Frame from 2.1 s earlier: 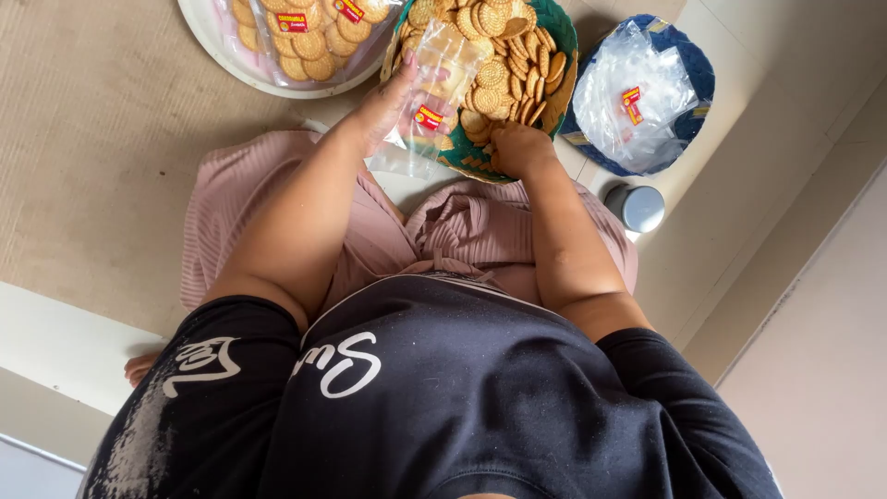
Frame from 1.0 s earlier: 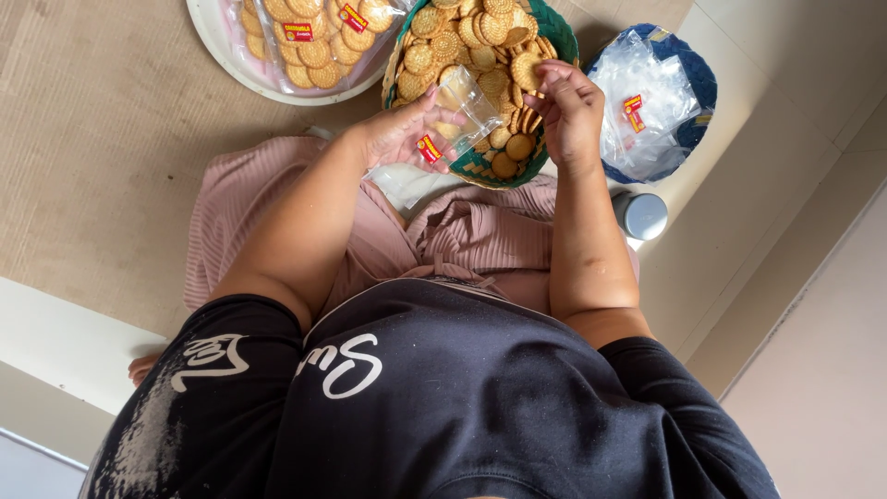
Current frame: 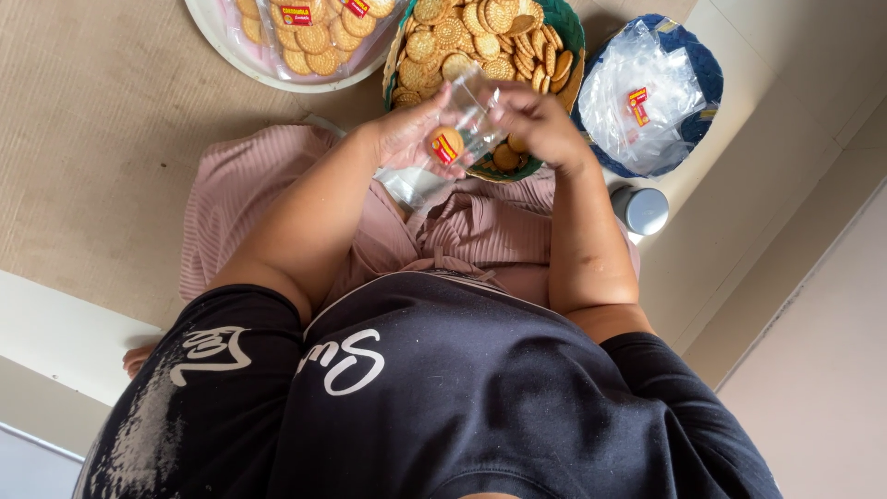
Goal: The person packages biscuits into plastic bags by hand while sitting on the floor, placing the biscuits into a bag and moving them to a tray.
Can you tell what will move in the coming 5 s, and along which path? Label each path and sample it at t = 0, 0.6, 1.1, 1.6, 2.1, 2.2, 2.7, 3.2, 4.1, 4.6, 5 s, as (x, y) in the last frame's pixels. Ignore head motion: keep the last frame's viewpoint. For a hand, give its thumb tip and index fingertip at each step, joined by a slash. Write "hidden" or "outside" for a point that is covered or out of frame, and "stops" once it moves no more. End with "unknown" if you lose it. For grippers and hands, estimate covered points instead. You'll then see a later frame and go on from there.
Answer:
clear plastic zip bag with red label: (452, 134) (442, 117) (439, 116) (449, 127) (455, 102) (469, 78) (474, 84) (475, 88) (463, 135) (460, 122) (487, 85)
round golden biscuit: (446, 144) (434, 133) (431, 133) (432, 144) (424, 127) (437, 84) (447, 78) (451, 76) (436, 142) (435, 112) (434, 87)
round golden biscuit: hidden hidden hidden (520, 81) (497, 102) (516, 84) (494, 92) (476, 104) (456, 153) (441, 157) (444, 116)
left hand: (442, 83)/(486, 123) (424, 63)/(470, 102) (419, 63)/(467, 102) (433, 80)/(472, 124) (375, 30)/(470, 69) (357, 29)/(450, 54) (443, 113)/(447, 91) (443, 101)/(445, 99) (451, 122)/(461, 114) (437, 148)/(444, 146) (426, 97)/(432, 68)
right hand: (493, 116)/(482, 104) (518, 131)/(528, 133) (509, 134)/(518, 128) (527, 89)/(542, 71) (499, 102)/(513, 85) (518, 86)/(536, 71) (516, 96)/(522, 86) (495, 121)/(497, 86) (499, 149)/(476, 137) (488, 117)/(494, 119) (527, 80)/(532, 91)

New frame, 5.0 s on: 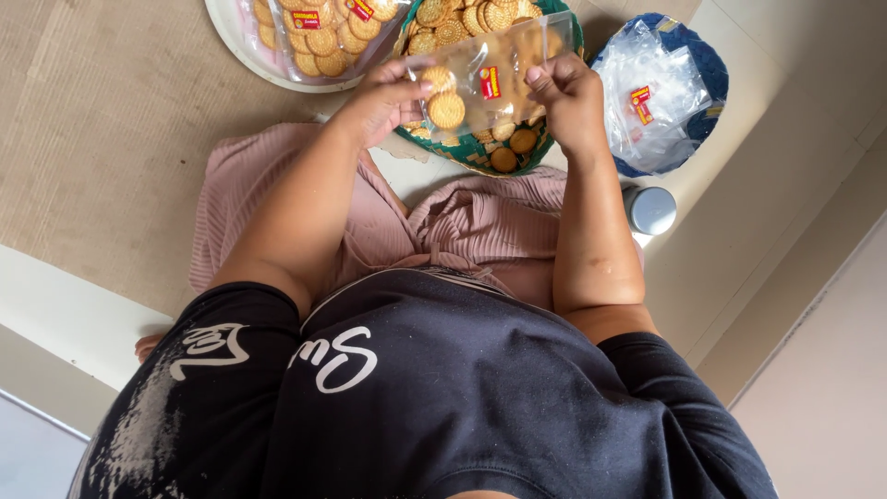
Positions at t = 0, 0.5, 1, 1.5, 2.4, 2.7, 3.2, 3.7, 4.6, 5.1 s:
clear plastic zip bag with red label: (491, 78) (483, 67) (451, 27) (461, 35) (445, 36) (448, 40) (447, 36) (449, 40) (474, 59) (471, 61)
round golden biscuit: (437, 80) (426, 52) (391, 16) (402, 24) (385, 18) (391, 19) (389, 18) (392, 19) (416, 44) (417, 48)
round golden biscuit: (446, 109) (430, 84) (399, 49) (408, 58) (391, 55) (394, 55) (393, 54) (395, 54) (422, 78) (425, 83)
round golden biscuit: hidden hidden hidden hidden (548, 45) (539, 51) (550, 43) (544, 51) (488, 69) (470, 76)
left hand: (428, 90)/(435, 61) (433, 72)/(434, 58) (386, 34)/(399, 25) (398, 41)/(410, 36) (389, 38)/(395, 21) (394, 38)/(398, 21) (391, 37)/(397, 17) (393, 38)/(399, 18) (422, 58)/(428, 50) (429, 64)/(438, 57)
right hand: (531, 72)/(536, 83) (522, 77)/(520, 87) (516, 109)/(521, 109) (497, 156)/(513, 143) (568, 52)/(572, 44) (558, 56)/(559, 44) (563, 52)/(573, 45) (557, 57)/(570, 47) (502, 94)/(508, 49) (485, 102)/(493, 67)

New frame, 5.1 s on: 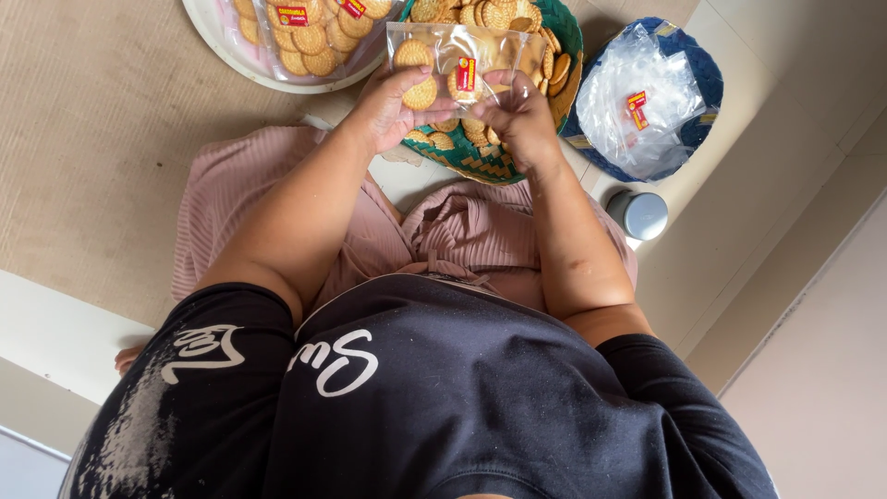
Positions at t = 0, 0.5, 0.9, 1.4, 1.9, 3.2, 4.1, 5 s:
clear plastic zip bag with red label: (466, 71) (471, 78) (474, 86) (473, 83) (472, 83) (467, 89) (442, 46) (450, 60)
round golden biscuit: (413, 57) (421, 67) (431, 75) (422, 75) (422, 71) (412, 76) (382, 47) (391, 52)
round golden biscuit: (420, 91) (427, 101) (433, 107) (433, 109) (429, 104) (425, 110) (400, 82) (404, 90)
round golden biscuit: (464, 85) (466, 73) (468, 72) (460, 72) (458, 70) (447, 72) (414, 36) (425, 51)
left hand: (424, 73)/(432, 66) (436, 86)/(449, 83) (424, 62)/(456, 79) (443, 87)/(453, 84) (421, 61)/(448, 68) (441, 87)/(445, 78) (405, 49)/(409, 45) (416, 62)/(423, 61)
right hand: (479, 110)/(487, 76) (488, 91)/(487, 83) (488, 97)/(494, 85) (483, 103)/(483, 74) (485, 99)/(483, 72) (494, 123)/(478, 82) (487, 111)/(509, 93) (565, 55)/(578, 48)

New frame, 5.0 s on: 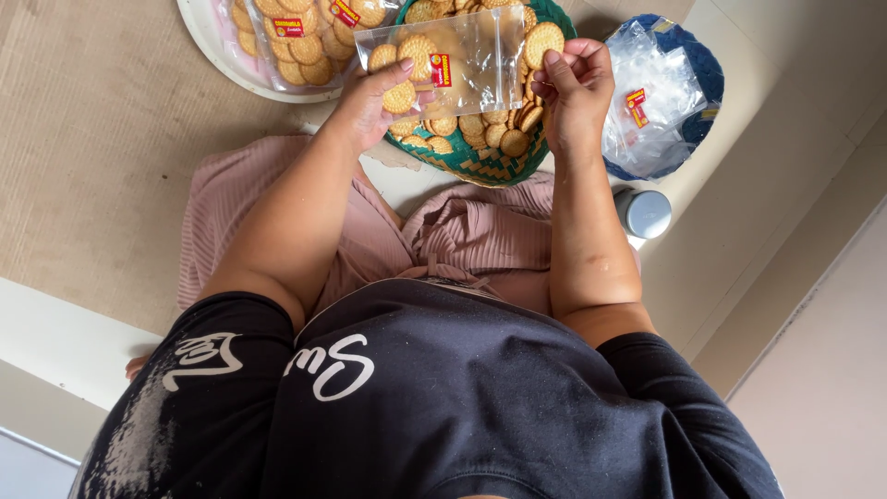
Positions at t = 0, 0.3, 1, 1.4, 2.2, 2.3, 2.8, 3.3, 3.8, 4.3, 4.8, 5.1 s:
clear plastic zip bag with red label: (442, 65) (442, 63) (437, 64) (444, 69) (458, 90) (458, 89) (460, 88) (456, 100) (460, 93) (436, 58) (419, 43) (429, 54)
round golden biscuit: (384, 60) (382, 58) (378, 57) (386, 59) (401, 74) (402, 73) (403, 71) (403, 77) (403, 76) (376, 51) (356, 48) (372, 66)
round golden biscuit: (398, 96) (398, 94) (393, 93) (400, 96) (409, 108) (411, 108) (411, 106) (403, 114) (408, 113) (389, 91) (377, 87) (390, 102)
round golden biscuit: (417, 57) (416, 54) (412, 53) (420, 57) (436, 76) (436, 74) (439, 72) (440, 87) (438, 76) (410, 44) (388, 33) (402, 50)
round golden biscuit: (543, 44) (546, 47) (532, 59) (492, 80) (461, 105) (463, 100) (449, 99) (426, 114) (430, 109) (409, 80) (396, 70) (409, 87)
left hand: (408, 68)/(416, 67) (407, 67)/(414, 63) (403, 65)/(410, 63) (411, 70)/(416, 67) (423, 85)/(429, 86) (424, 84)/(434, 84) (423, 79)/(434, 80) (422, 88)/(433, 82) (428, 98)/(438, 82) (402, 64)/(406, 55) (379, 57)/(391, 49) (393, 74)/(402, 67)
right hand: (556, 55)/(569, 48) (558, 55)/(570, 49) (546, 65)/(557, 53) (515, 72)/(507, 62) (479, 122)/(471, 85) (476, 118)/(480, 80) (476, 111)/(474, 96) (484, 143)/(461, 113) (493, 137)/(467, 85) (527, 66)/(525, 72) (415, 154)/(405, 137) (405, 152)/(399, 137)

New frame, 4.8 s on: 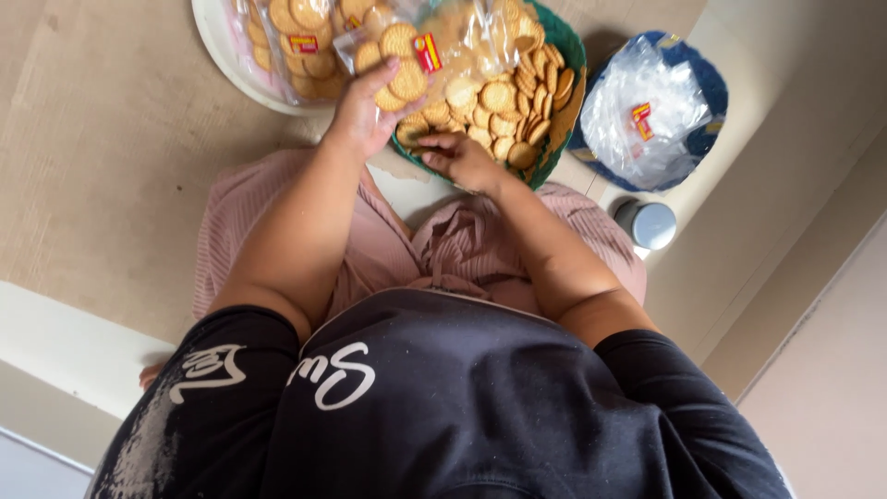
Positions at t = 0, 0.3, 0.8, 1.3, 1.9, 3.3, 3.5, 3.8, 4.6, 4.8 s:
clear plastic zip bag with red label: (430, 53) (440, 64) (436, 65) (448, 53) (466, 98) (483, 122) (485, 124) (488, 150) (473, 119) (461, 102)
round golden biscuit: (369, 58) (384, 76) (381, 75) (387, 78) (412, 93) (432, 106) (434, 110) (442, 161) (429, 165) (427, 152)
round golden biscuit: (388, 96) (401, 110) (398, 110) (407, 113) (420, 128) (434, 140) (438, 144) (455, 187) (449, 176) (452, 162)
round golden biscuit: (399, 43) (413, 60) (412, 61) (416, 58) (444, 86) (459, 106) (462, 108) (465, 148) (437, 135) (432, 133)
round golden biscuit: (407, 79) (420, 96) (417, 96) (425, 96) (442, 120) (456, 135) (459, 138) (474, 174) (459, 159) (457, 141)
round golden biscuit: hidden hidden (463, 136) (601, 69) (567, 81) (485, 112) (485, 114) (488, 142) (454, 122) (444, 103)
left hand: (391, 67)/(403, 58) (404, 83)/(413, 76) (409, 77)/(407, 76) (410, 84)/(413, 76) (434, 108)/(442, 98) (460, 123)/(452, 111) (463, 123)/(455, 117) (467, 121)/(475, 130) (461, 149)/(462, 131) (457, 131)/(454, 114)
right hand: (425, 161)/(415, 145) (415, 158)/(409, 144) (466, 144)/(465, 129) (602, 87)/(619, 47) (579, 92)/(590, 81) (502, 142)/(500, 109) (505, 137)/(506, 105) (517, 155)/(508, 128) (571, 88)/(564, 84) (525, 126)/(533, 122)

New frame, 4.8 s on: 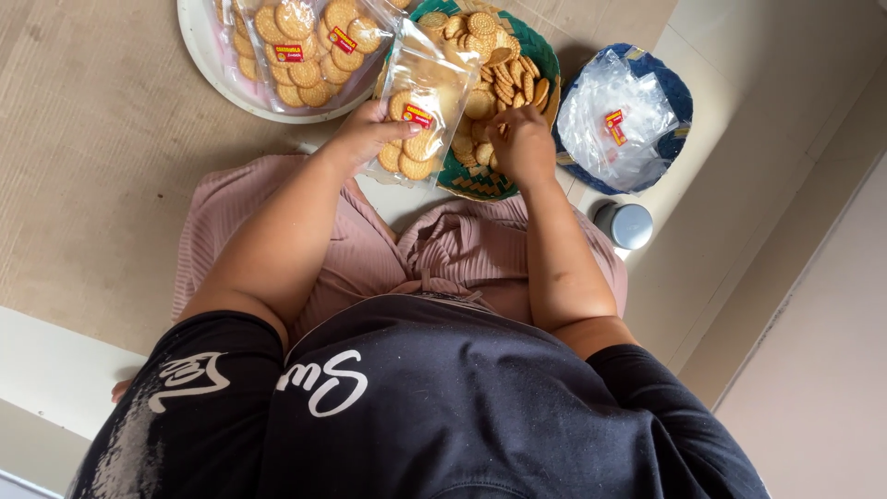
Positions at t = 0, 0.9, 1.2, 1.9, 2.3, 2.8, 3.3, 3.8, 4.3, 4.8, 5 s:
clear plastic zip bag with red label: (423, 105) (408, 95) (408, 96) (425, 112) (440, 132) (440, 141) (438, 153) (436, 163) (437, 166) (396, 89) (372, 76)
round golden biscuit: (391, 155) (387, 152) (386, 153) (390, 159) (396, 171) (395, 173) (393, 179) (394, 185) (396, 188) (375, 142) (368, 137)
round golden biscuit: (416, 165) (411, 158) (411, 161) (413, 170) (415, 182) (413, 182) (410, 188) (411, 200) (413, 203) (401, 148) (392, 135)
round golden biscuit: (395, 136) (388, 131) hidden hidden hidden hidden hidden hidden hidden (377, 122) (360, 110)
round golden biscuit: (420, 144) (413, 136) (413, 138) (420, 151) (426, 168) (425, 172) (425, 180) (424, 190) (426, 193) (402, 127) (386, 110)
round golden biscuit: (406, 107) (393, 98) (393, 100) (407, 114) (425, 137) (427, 142) (430, 149) (432, 155) (433, 158) (378, 90) (353, 77)
round golden biscuit: hidden hidden hidden (518, 92) (524, 83) (493, 110) (460, 157) (447, 174) (447, 178) (406, 104) (382, 80)
left hand: (419, 134)/(417, 117) (403, 121)/(404, 110) (401, 123)/(405, 110) (411, 141)/(419, 126) (421, 160)/(431, 144) (421, 165)/(432, 147) (427, 179)/(434, 152) (431, 187)/(439, 157) (435, 192)/(442, 166) (391, 110)/(393, 91) (367, 92)/(363, 78)
right hand: (489, 130)/(497, 125) (508, 149)/(509, 146) (516, 147)/(507, 141) (533, 100)/(529, 87) (528, 97)/(551, 78) (500, 117)/(509, 98) (466, 152)/(460, 150) (463, 173)/(460, 162) (470, 168)/(459, 153) (484, 146)/(488, 148) (450, 165)/(449, 155)

